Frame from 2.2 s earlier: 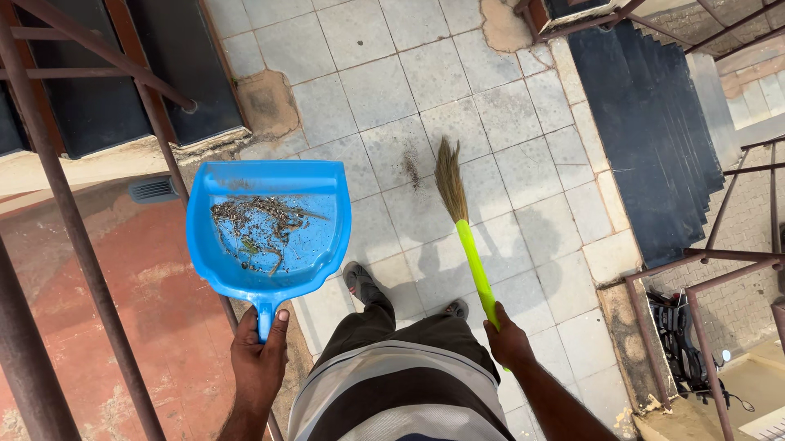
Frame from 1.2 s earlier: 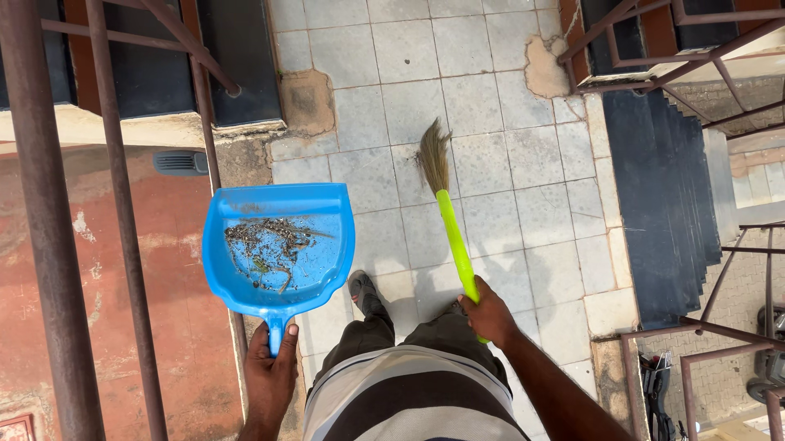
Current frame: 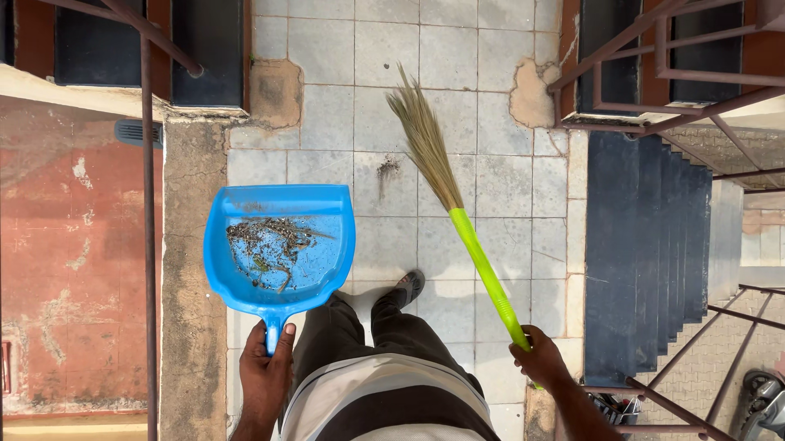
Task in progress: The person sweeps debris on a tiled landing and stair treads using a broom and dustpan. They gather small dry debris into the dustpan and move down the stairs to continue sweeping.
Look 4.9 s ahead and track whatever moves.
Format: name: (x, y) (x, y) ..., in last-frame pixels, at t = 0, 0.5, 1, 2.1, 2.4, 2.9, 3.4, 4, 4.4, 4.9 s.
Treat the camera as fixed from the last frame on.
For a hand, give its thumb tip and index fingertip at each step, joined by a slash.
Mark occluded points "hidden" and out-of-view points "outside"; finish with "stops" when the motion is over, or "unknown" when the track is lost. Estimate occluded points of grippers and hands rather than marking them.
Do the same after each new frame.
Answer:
blue plastic dustpan: (280, 250) (271, 221) (278, 137) (407, 143) (401, 169) (402, 282) (398, 364) (385, 323) (374, 281) (328, 240)
grass broom with lime-green handle: (465, 229) (455, 217) (523, 201) (535, 94) (496, 134) (521, 159) (481, 200) (458, 216) (486, 181) (503, 176)
left hand: (292, 330)/(288, 321) (281, 295)/(280, 290) (288, 210)/(287, 212) (457, 198)/(452, 210) (456, 219)/(454, 229) (464, 326)/(453, 326) (466, 393)/(464, 392) (453, 356)/(442, 353) (439, 315)/(426, 315) (370, 296)/(360, 293)
right hand: (509, 343)/(515, 332) (496, 279)/(504, 268) (549, 303)/(564, 288) (572, 138)/(577, 135) (573, 161)/(557, 144) (604, 198)/(592, 174) (565, 232)/(550, 207) (537, 225)/(521, 205) (608, 182)/(582, 165) (574, 236)/(575, 224)

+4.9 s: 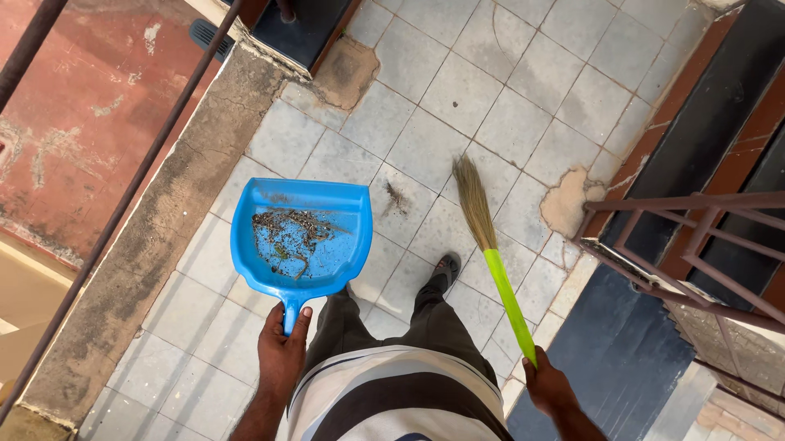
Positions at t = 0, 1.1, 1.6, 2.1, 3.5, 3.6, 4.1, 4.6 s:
blue plastic dustpan: (300, 240) (262, 240) (306, 216) (331, 200) (310, 189) (320, 191) (254, 190) (212, 178)
grass broom with lime-green handle: (495, 265) (378, 317) (371, 294) (392, 293) (334, 318) (350, 326) (272, 277) (349, 291)
left hand: (307, 312)/(301, 302) (213, 286)/(213, 272) (273, 234)/(271, 231) (298, 211)/(298, 207) (288, 199)/(285, 195) (287, 199)/(284, 196) (219, 216)/(220, 214) (169, 216)/(170, 209)
right hand: (525, 358)/(533, 346) (335, 414)/(354, 406) (331, 354)/(335, 363) (354, 357)/(376, 352) (324, 369)/(344, 361) (316, 369)/(336, 362) (275, 359)/(295, 350) (302, 344)/(320, 343)

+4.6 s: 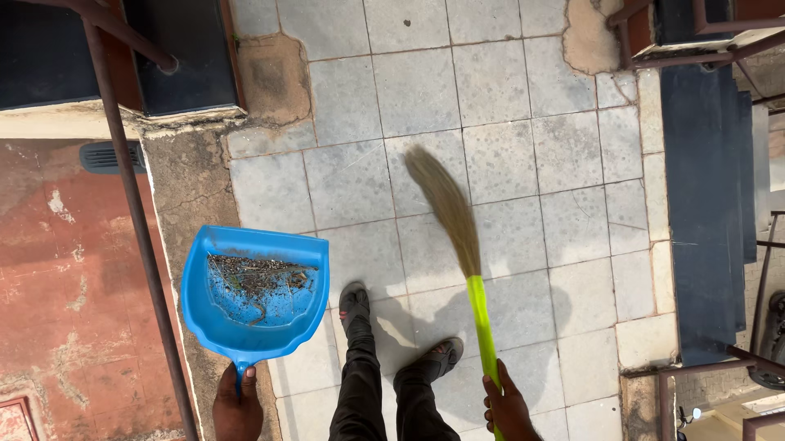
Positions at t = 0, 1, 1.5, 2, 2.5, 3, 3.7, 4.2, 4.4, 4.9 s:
blue plastic dustpan: (255, 294) (374, 177) (550, 43) outside outside outside outside outside outside outside
grass broom with lime-green handle: (476, 290) (491, 261) outside outside outside outside outside outside outside outside
left hand: (251, 370)/(244, 361) (335, 250)/(330, 232) (490, 119)/(478, 115) outside outside outside outside outside outside outside
right hand: (483, 381)/(493, 363) (500, 343)/(515, 318) (763, 278)/(758, 275) (736, 54)/(706, 67) outside outside outside outside outside outside

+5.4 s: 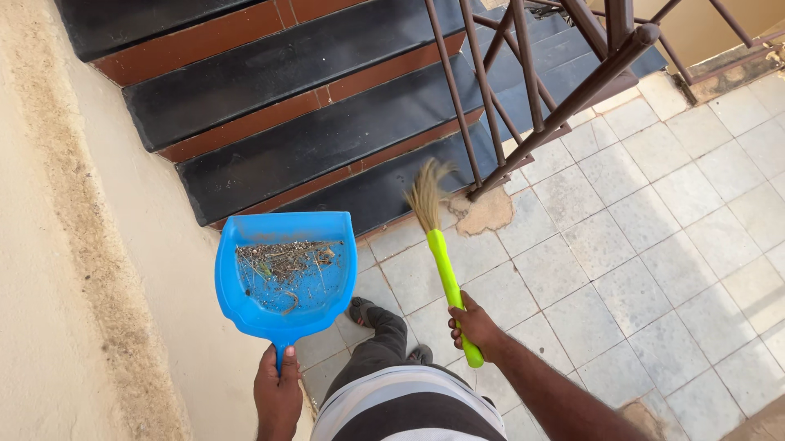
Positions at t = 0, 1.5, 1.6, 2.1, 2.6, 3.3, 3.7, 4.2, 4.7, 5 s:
blue plastic dustpan: (286, 277) (238, 275) (218, 262) (166, 239) (172, 224) (134, 79) (114, 79) (72, 36) (65, 28) (71, 23)
grass broom with lime-green handle: (439, 251) (449, 240) (415, 225) (223, 155) (322, 59) outside outside outside outside outside
left hand: (289, 347)/(295, 345) (245, 346)/(255, 347) (228, 331)/(237, 332) (184, 299)/(194, 301) (186, 281)/(197, 283) (142, 127)/(155, 139) (121, 125)/(131, 138) (63, 92)/(79, 104) (49, 81)/(66, 93) (52, 80)/(69, 93)
right hand: (451, 313)/(455, 295) (411, 279)/(420, 276) (400, 267)/(405, 264) (319, 225)/(317, 194) (307, 121)/(312, 122) outside outside outside outside outside

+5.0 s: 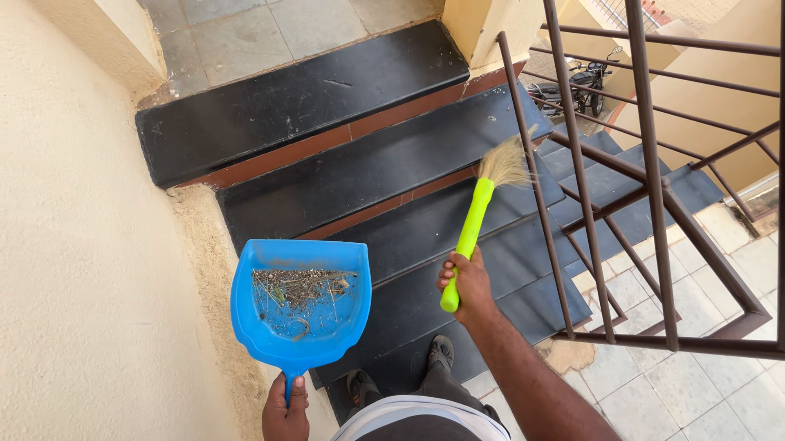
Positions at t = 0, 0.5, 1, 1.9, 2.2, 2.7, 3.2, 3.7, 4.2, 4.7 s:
blue plastic dustpan: (300, 304) (312, 307) (329, 303) (349, 294) (372, 287) (386, 265) (288, 312) (252, 293) (213, 206) (247, 122)
grass broom with lime-green handle: (481, 198) (483, 246) (450, 306) (539, 332) (496, 322) (484, 304) (408, 220) (359, 121) (324, 64) outside
left hand: (299, 375)/(298, 370) (311, 379)/(313, 374) (317, 372)/(322, 370) (327, 357)/(331, 362) (354, 351)/(356, 357) (385, 331)/(388, 331) (325, 369)/(335, 373) (288, 348)/(290, 348) (235, 265)/(242, 267) (256, 170)/(257, 177)
right hand: (451, 260)/(459, 248) (465, 322)/(478, 300) (482, 395)/(495, 369) (520, 399)/(528, 386) (494, 390)/(494, 387) (514, 363)/(514, 353) (563, 314)/(509, 259) (389, 192)/(395, 169) (381, 143)/(385, 123) (426, 36)/(446, 18)

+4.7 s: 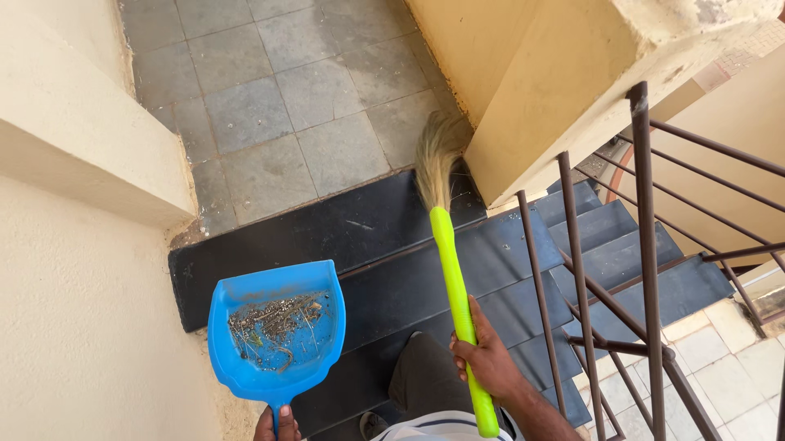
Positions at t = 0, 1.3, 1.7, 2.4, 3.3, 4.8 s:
blue plastic dustpan: (277, 332) (100, 243) (104, 183) outside outside outside
grass broom with lime-green handle: (444, 233) (224, 124) (218, 172) (243, 27) outside outside
left hand: (285, 397)/(285, 391) (88, 329)/(107, 327) (81, 261)/(104, 266) outside/(76, 26) outside outside
right hand: (451, 346)/(469, 297) (238, 199)/(270, 174) (227, 184)/(252, 176) (287, 55)/(306, 71) outside outside

